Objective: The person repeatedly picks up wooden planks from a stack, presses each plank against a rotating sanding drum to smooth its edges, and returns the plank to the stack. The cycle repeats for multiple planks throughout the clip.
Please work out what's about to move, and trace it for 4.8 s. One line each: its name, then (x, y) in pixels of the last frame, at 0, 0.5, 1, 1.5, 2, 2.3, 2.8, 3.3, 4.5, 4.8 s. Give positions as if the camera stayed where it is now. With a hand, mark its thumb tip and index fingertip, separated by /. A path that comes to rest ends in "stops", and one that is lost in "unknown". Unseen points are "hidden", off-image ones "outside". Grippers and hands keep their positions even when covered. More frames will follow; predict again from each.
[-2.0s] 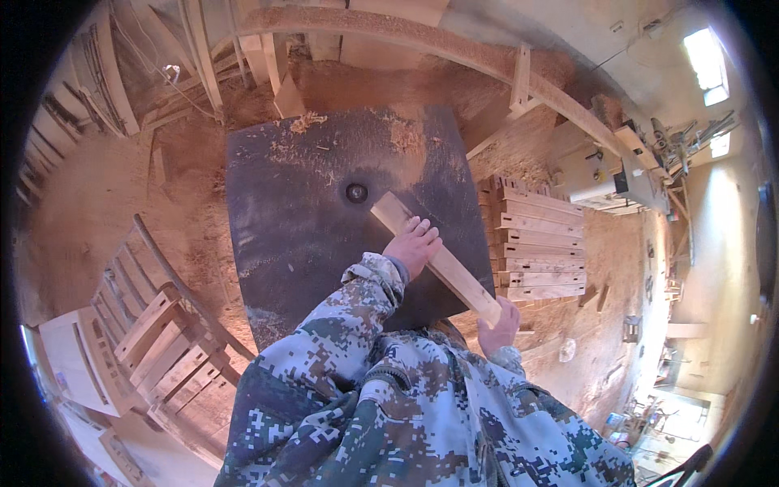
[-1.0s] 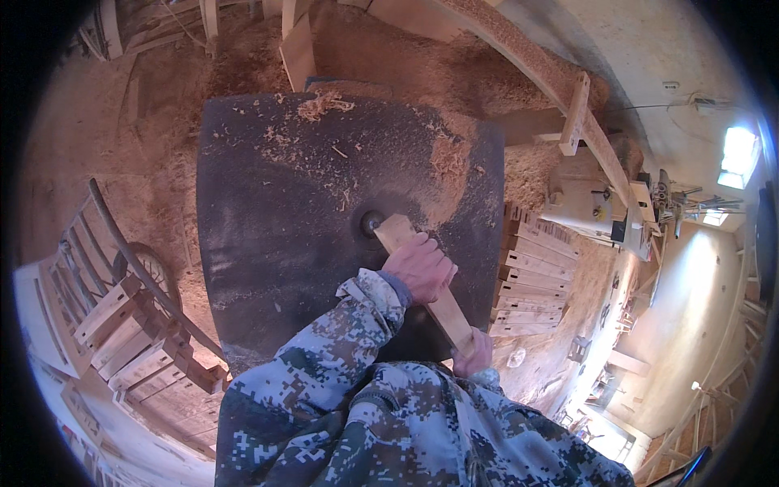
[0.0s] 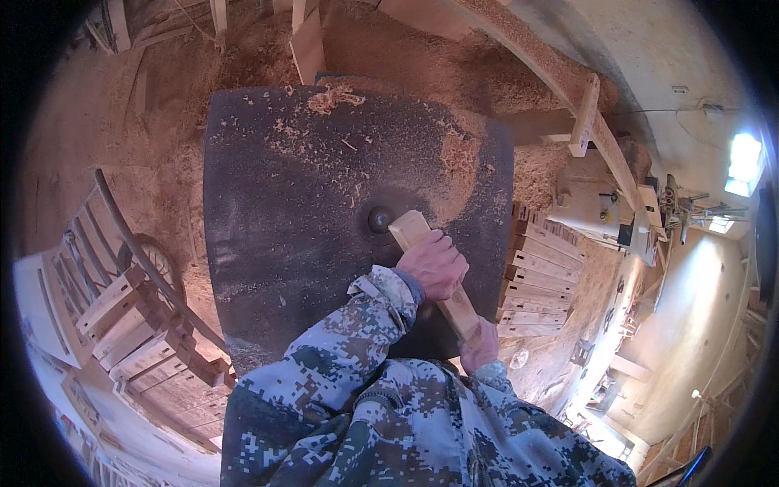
slotted wooden plank: (438, 275) (427, 278) (432, 286) (435, 271) (419, 286) (435, 287) (432, 273) (409, 293) (429, 310) (429, 309)
left hand: (462, 271)/(451, 270) (451, 273)/(439, 275) (458, 281)/(450, 279) (459, 268)/(451, 268) (443, 278)/(434, 279) (463, 281)/(459, 277) (457, 267)/(447, 269) (417, 287)/(416, 284) (344, 245)/(321, 224) (347, 242)/(330, 215)
right hand: (460, 341)/(476, 316) (456, 346)/(466, 321) (460, 352)/(475, 319) (461, 336)/(475, 313) (454, 343)/(464, 319) (461, 348)/(472, 317) (460, 335)/(471, 311) (450, 342)/(459, 314) (478, 362)/(486, 342) (475, 364)/(483, 343)

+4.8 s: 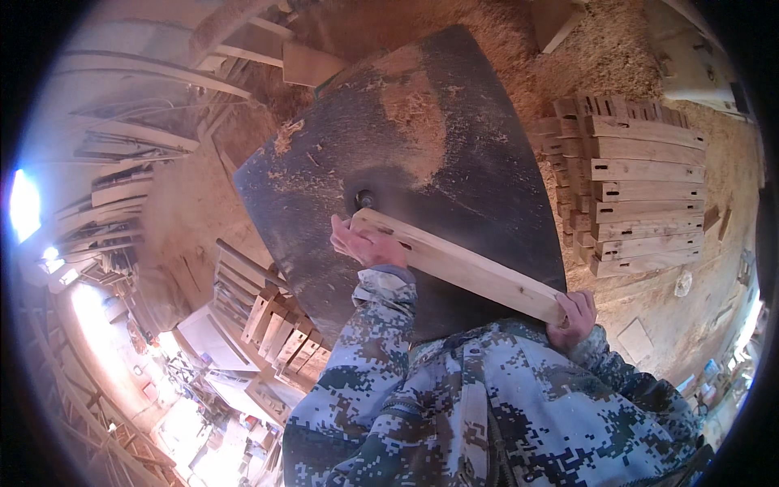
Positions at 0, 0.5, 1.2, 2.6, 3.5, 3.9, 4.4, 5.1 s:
slotted wooden plank: (463, 268) (425, 247) (339, 239) (454, 275) (443, 256) (440, 247) (437, 238) (434, 244)
left hand: (358, 229)/(332, 215) (318, 218)/(292, 210) (245, 247)/(238, 245) (352, 238)/(342, 228) (337, 225)/(317, 220) (329, 228)/(312, 226) (320, 233)/(310, 229) (326, 220)/(304, 232)
right hand: (557, 321)/(560, 295) (533, 294)/(536, 269) (403, 231)/(381, 201) (567, 309)/(570, 315) (571, 282)/(574, 289) (578, 262)/(579, 268) (583, 237)/(587, 246) (567, 245)/(574, 250)

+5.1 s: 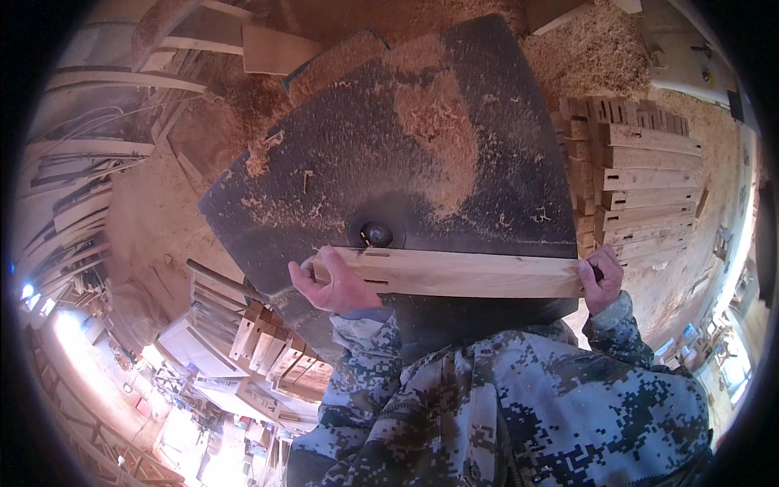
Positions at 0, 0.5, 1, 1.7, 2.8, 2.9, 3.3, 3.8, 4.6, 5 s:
slotted wooden plank: (453, 274) (441, 267) (431, 263) (370, 266) (346, 290) (346, 289) (343, 289) (341, 330) (426, 344) (464, 345)
left hand: (322, 251)/(294, 263) (306, 249)/(285, 259) (286, 252)/(263, 262) (235, 278)/(227, 287) (241, 324)/(252, 317) (242, 325)/(252, 317) (253, 319)/(256, 313) (249, 357)/(247, 349) (288, 351)/(299, 334) (331, 362)/(344, 344)
right hand: (583, 263)/(588, 268) (585, 255)/(584, 255) (579, 246)/(579, 233) (493, 215)/(488, 190) (416, 223)/(395, 199) (415, 223)/(393, 198) (420, 225)/(401, 200) (468, 285)/(450, 267) (601, 311)/(580, 268) (576, 343)/(558, 293)

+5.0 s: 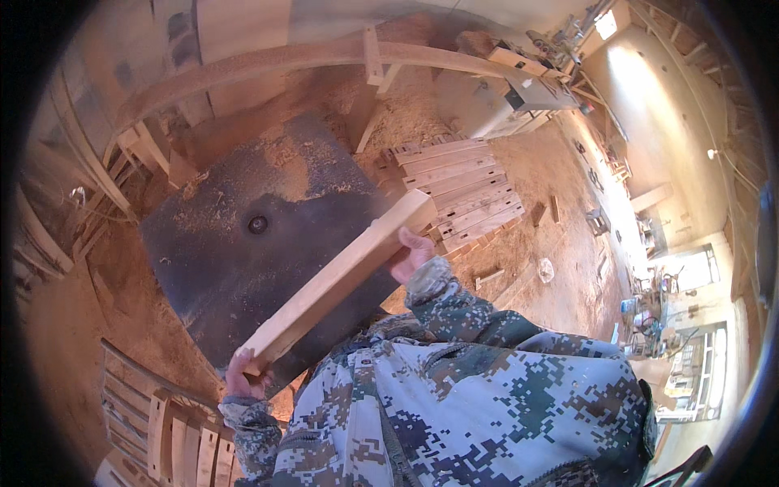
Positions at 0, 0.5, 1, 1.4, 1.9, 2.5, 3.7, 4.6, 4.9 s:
slotted wooden plank: (338, 280) (345, 254) (367, 242) (404, 248) (452, 202) (445, 174) hidden hidden hidden
slotted wooden plank: hidden hidden hidden hidden hidden hidden (263, 486) (254, 475) (262, 445)
slotted wooden plank: hidden hidden hidden hidden hidden hidden outside outside (261, 476)
left hand: (242, 351)/(253, 345) (242, 335)/(274, 342) (259, 341)/(283, 348) (262, 322)/(274, 325) (249, 345)/(248, 340) (251, 372)/(245, 364) (288, 448)/(286, 459) (283, 478)/outside (298, 452)/(283, 468)
right hand: (405, 226)/(384, 221) (361, 256)/(346, 226) (356, 254)/(355, 237) (378, 263)/(378, 255) (451, 215)/(466, 210) (470, 247)/(484, 233) (413, 281)/(406, 275) (433, 273)/(430, 267) (423, 271)/(416, 266)

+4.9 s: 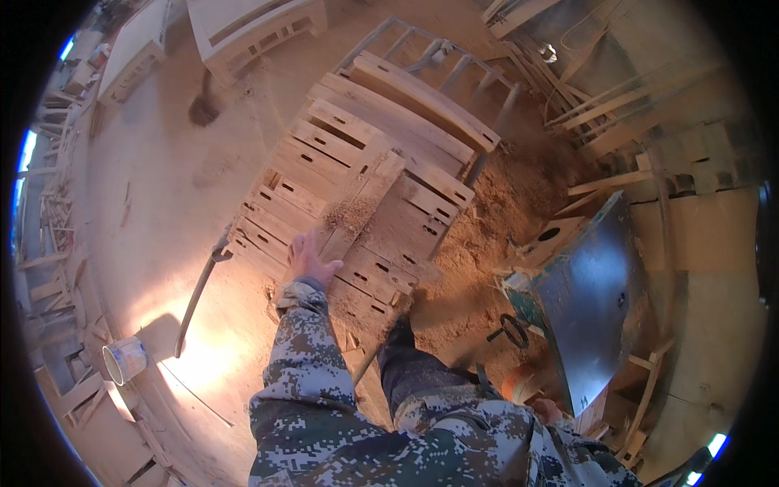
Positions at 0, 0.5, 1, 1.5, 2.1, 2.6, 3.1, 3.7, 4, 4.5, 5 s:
slotted wooden plank: (353, 217) (357, 240) (398, 243) (389, 217) (511, 363) (549, 360) (600, 359) (585, 352) (582, 344) (585, 338) (581, 335)
slotted wooden plank: (337, 205) (369, 172) stops
left hand: (334, 264)/(304, 231) (301, 309)/(282, 301) (374, 289)/(361, 258) (381, 267)/(365, 233) (502, 394)/(527, 392) (484, 371)/(506, 357) (474, 336)/(484, 326) (588, 362)/(597, 359) (593, 345)/(591, 341) (601, 341)/(596, 335) (599, 335)/(595, 331)
right hand: (535, 412)/(533, 404) (530, 419)/(534, 407) (523, 416)/(527, 404) (505, 429)/(510, 420) (500, 400)/(514, 375) (543, 370)/(555, 351) (569, 389)/(587, 379) (542, 400)/(564, 393) (548, 396)/(568, 385) (546, 395)/(564, 385) (541, 392)/(562, 381)

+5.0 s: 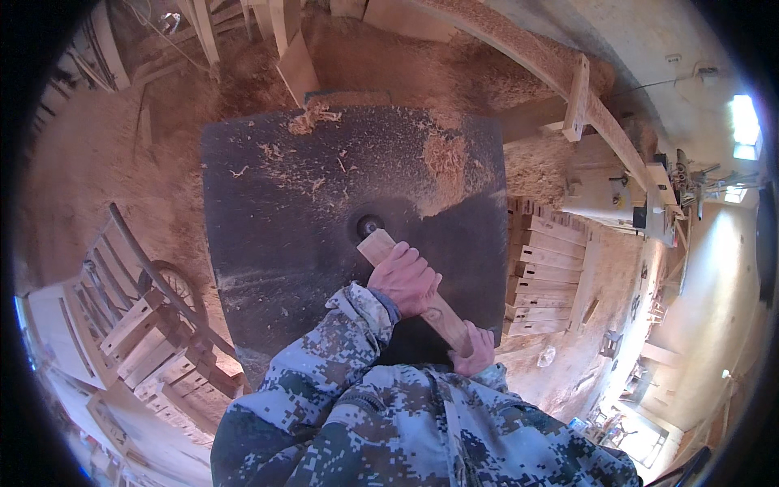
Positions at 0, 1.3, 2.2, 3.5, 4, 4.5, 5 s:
slotted wooden plank: (417, 291) (426, 289) (418, 291) (405, 298) (430, 299) (428, 312) (422, 303)
left hand: (437, 278)/(423, 282) (452, 285)/(445, 282) (438, 280)/(429, 281) (414, 297)/(412, 292) (346, 274)/(330, 252) (339, 256)/(320, 233) (322, 244)/(303, 218)
right hand: (452, 353)/(466, 320) (462, 349)/(475, 315) (456, 345)/(467, 315) (449, 342)/(456, 310) (488, 342)/(502, 320) (484, 364)/(493, 340) (482, 358)/(491, 332)

